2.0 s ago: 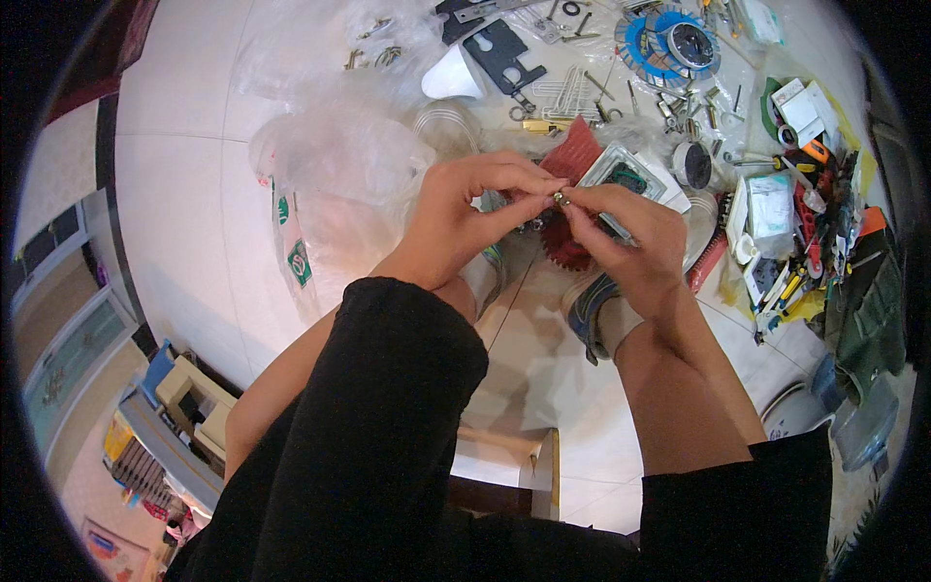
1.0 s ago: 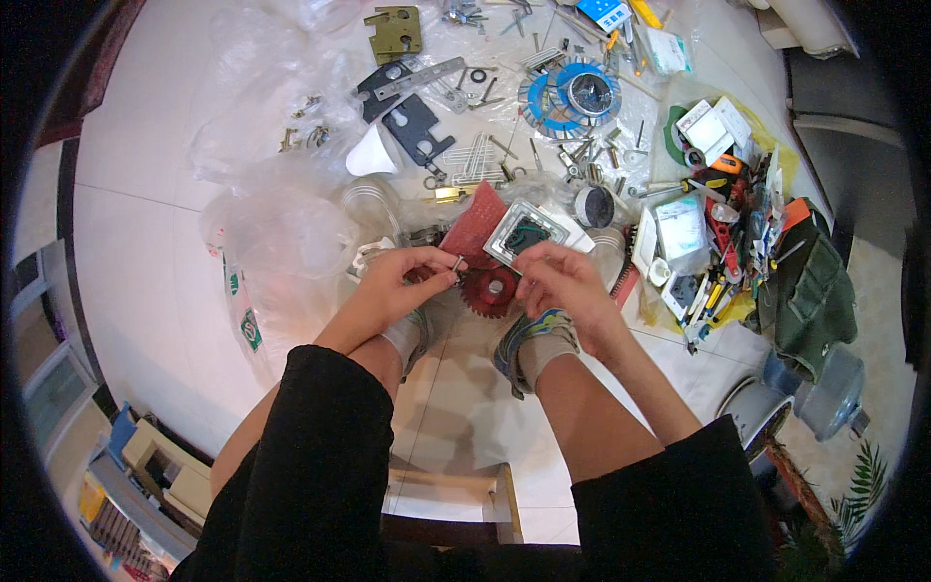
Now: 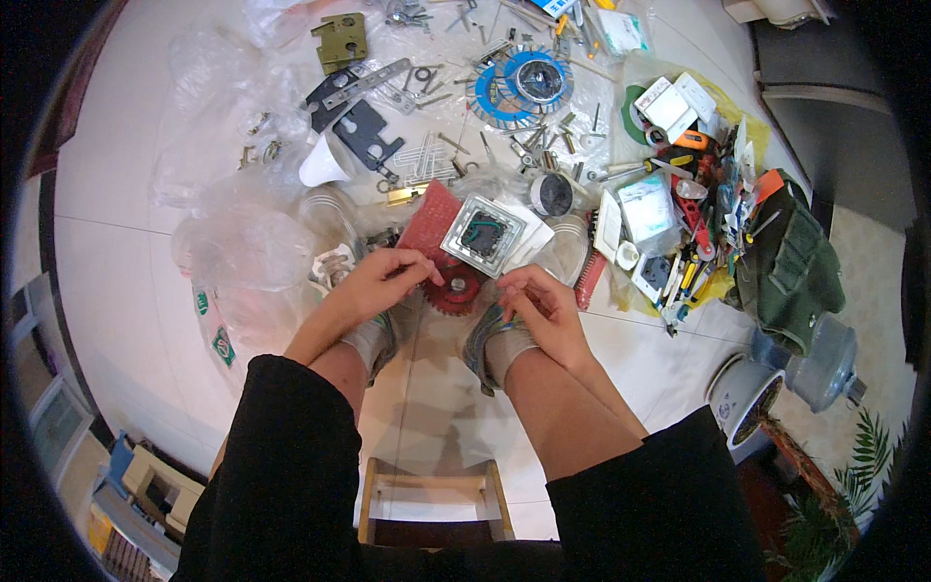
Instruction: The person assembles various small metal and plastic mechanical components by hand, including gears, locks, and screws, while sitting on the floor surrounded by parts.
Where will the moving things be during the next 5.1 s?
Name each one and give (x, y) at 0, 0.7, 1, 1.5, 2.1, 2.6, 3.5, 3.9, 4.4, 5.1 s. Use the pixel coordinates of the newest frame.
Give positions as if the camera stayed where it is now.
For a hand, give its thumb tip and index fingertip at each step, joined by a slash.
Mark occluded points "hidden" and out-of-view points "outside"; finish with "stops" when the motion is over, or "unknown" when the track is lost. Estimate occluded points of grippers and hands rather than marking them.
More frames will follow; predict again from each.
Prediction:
small metal screw: (499, 287) (519, 248) (512, 245) (513, 251) (505, 256) (509, 253) (516, 246) (517, 258) hidden hidden
left hand: (430, 267)/(435, 286) (424, 252)/(419, 259) (396, 228)/(397, 248) (401, 231)/(405, 240) (411, 242)/(412, 251) (400, 238)/(401, 248) (401, 240)/(405, 248) (403, 244)/(407, 252) (401, 249)/(402, 254) (413, 235)/(404, 199)
right hand: (506, 294)/(497, 286) (522, 255)/(520, 250) (517, 252)/(515, 248) (515, 254)/(511, 249) (511, 263)/(506, 260) (515, 261)/(508, 257) (524, 252)/(517, 248) (526, 266)/(520, 260) (551, 224)/(549, 221) (509, 175)/(502, 154)

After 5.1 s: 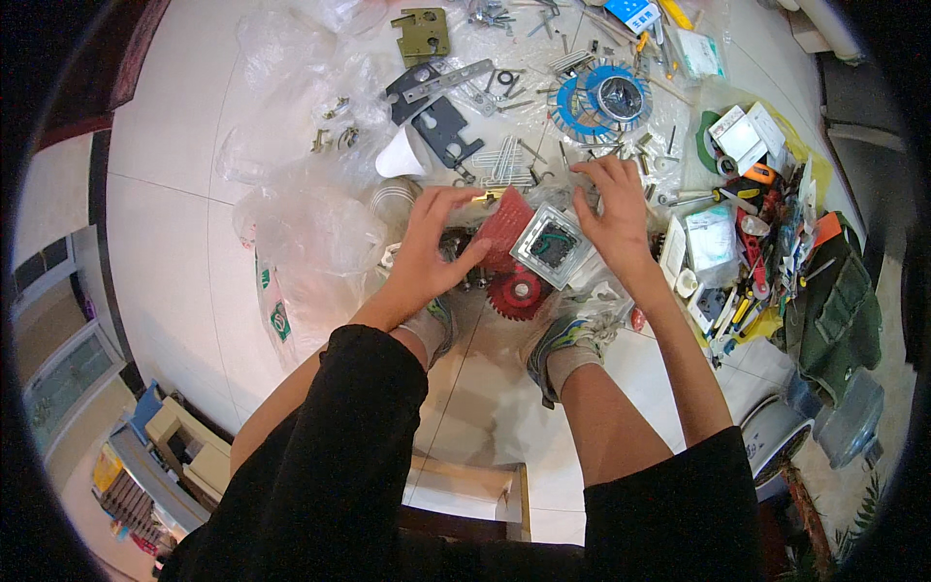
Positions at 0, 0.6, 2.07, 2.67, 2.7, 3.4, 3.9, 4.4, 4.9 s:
small metal screw: hidden hidden (531, 208) (530, 195) (531, 195) (522, 192) (549, 204) (510, 259) (488, 239)
left hand: (486, 238)/(481, 202) (488, 264)/(506, 212) (469, 269)/(502, 223) (476, 254)/(499, 220) (477, 253)/(499, 220) (479, 242)/(496, 221) (479, 241)/(488, 228) (493, 266)/(494, 252) (485, 253)/(482, 245)
right hand: (585, 190)/(579, 168) (575, 227)/(561, 207) (560, 231)/(554, 210) (546, 213)/(543, 195) (545, 212)/(543, 194) (535, 197)/(532, 184) (558, 219)/(562, 208) (519, 267)/(522, 256) (544, 202)/(549, 189)

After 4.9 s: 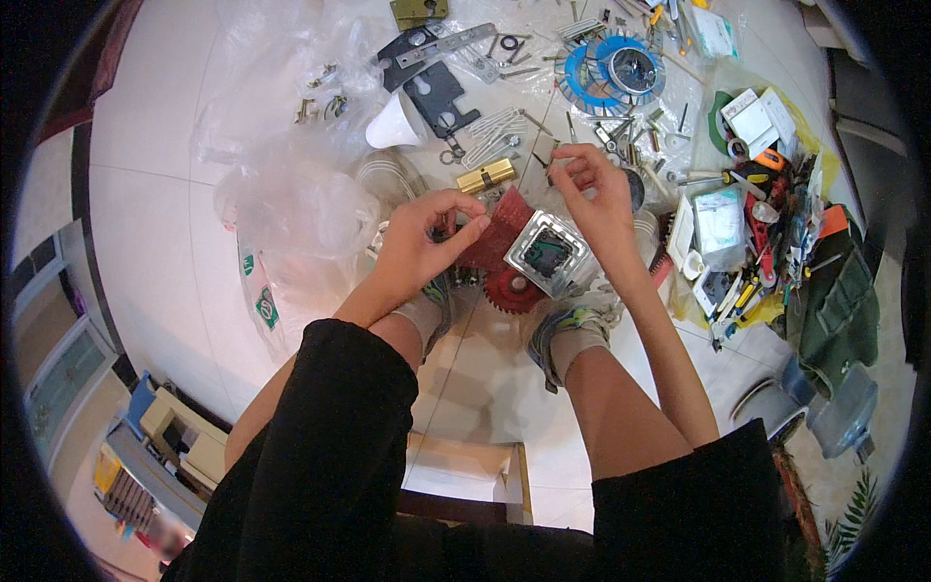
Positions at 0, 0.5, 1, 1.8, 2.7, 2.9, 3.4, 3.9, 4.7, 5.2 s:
small metal screw: (484, 217) (469, 204) (472, 214) (484, 226) (483, 227) (479, 226) (476, 226) (479, 229) (359, 268) (265, 290)
small metal screw: hidden (551, 146) (496, 210) (489, 226) (491, 228) (487, 231) (486, 225) (500, 225) (536, 232) (555, 265)
left hand: (481, 232)/(478, 223) (463, 220)/(459, 205) (469, 220)/(470, 208) (478, 230)/(479, 230) (480, 233)/(482, 230) (477, 235)/(479, 233) (473, 240)/(469, 237) (470, 236)/(466, 233) (365, 262)/(360, 269) (273, 282)/(282, 283)
right hand: (545, 177)/(549, 164) (543, 162)/(559, 163) (504, 210)/(506, 205) (496, 222)/(496, 227) (497, 222)/(497, 231) (495, 225)/(496, 234) (494, 235)/(492, 235) (502, 243)/(502, 235) (534, 240)/(538, 234) (560, 266)/(562, 262)

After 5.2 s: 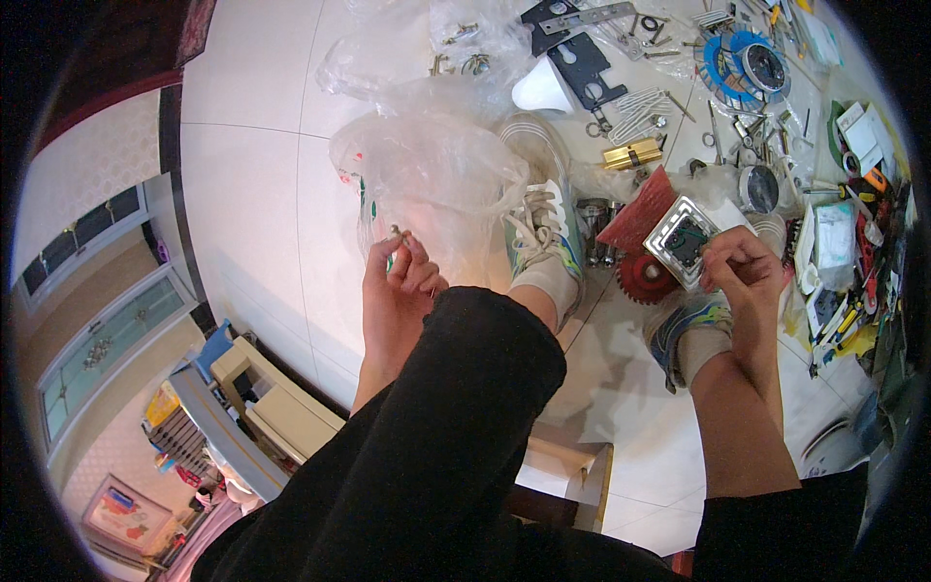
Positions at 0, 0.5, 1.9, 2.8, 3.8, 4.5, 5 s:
small metal screw: (399, 233) (389, 208) hidden hidden (386, 202) stops
small metal screw: (701, 253) (692, 249) (653, 273) (621, 214) (425, 233) (435, 233) (434, 238)
left hand: (398, 232)/(408, 235) (381, 212)/(388, 215) (381, 166)/(403, 153) (616, 246)/(605, 232) (627, 221)/(614, 211) (633, 211)/(621, 201) (631, 213)/(625, 202)
right hand: (705, 255)/(708, 252) (692, 265)/(697, 263) (669, 292)/(675, 279) (630, 220)/(634, 209) (438, 242)/(448, 244) (445, 254)/(465, 250) (448, 256)/(464, 248)

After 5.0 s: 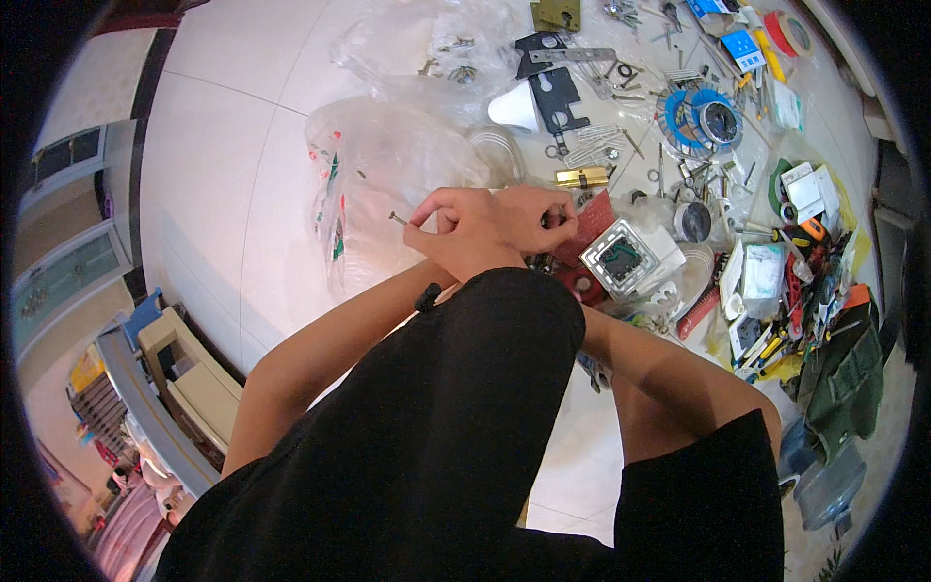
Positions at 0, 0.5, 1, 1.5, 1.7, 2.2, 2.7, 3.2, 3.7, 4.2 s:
small metal screw: (397, 218) (402, 217) (399, 223) (423, 224) (410, 243) (368, 229) (393, 228) (394, 232) (399, 233) (402, 230)
left hand: (575, 228)/(572, 218) (579, 224)/(574, 216) (568, 222)/(564, 214) (584, 215)/(574, 206) (567, 219)/(553, 216) (571, 219)/(554, 207) (566, 228)/(549, 217) (564, 229)/(549, 216) (570, 227)/(552, 217) (577, 222)/(562, 214)
right hand: (407, 237)/(422, 233) (410, 233)/(427, 230) (408, 235)/(422, 231) (433, 231)/(442, 224) (415, 251)/(435, 247) (377, 226)/(389, 226) (398, 237)/(406, 230) (406, 237)/(411, 230) (409, 240)/(415, 232) (413, 236)/(422, 230)

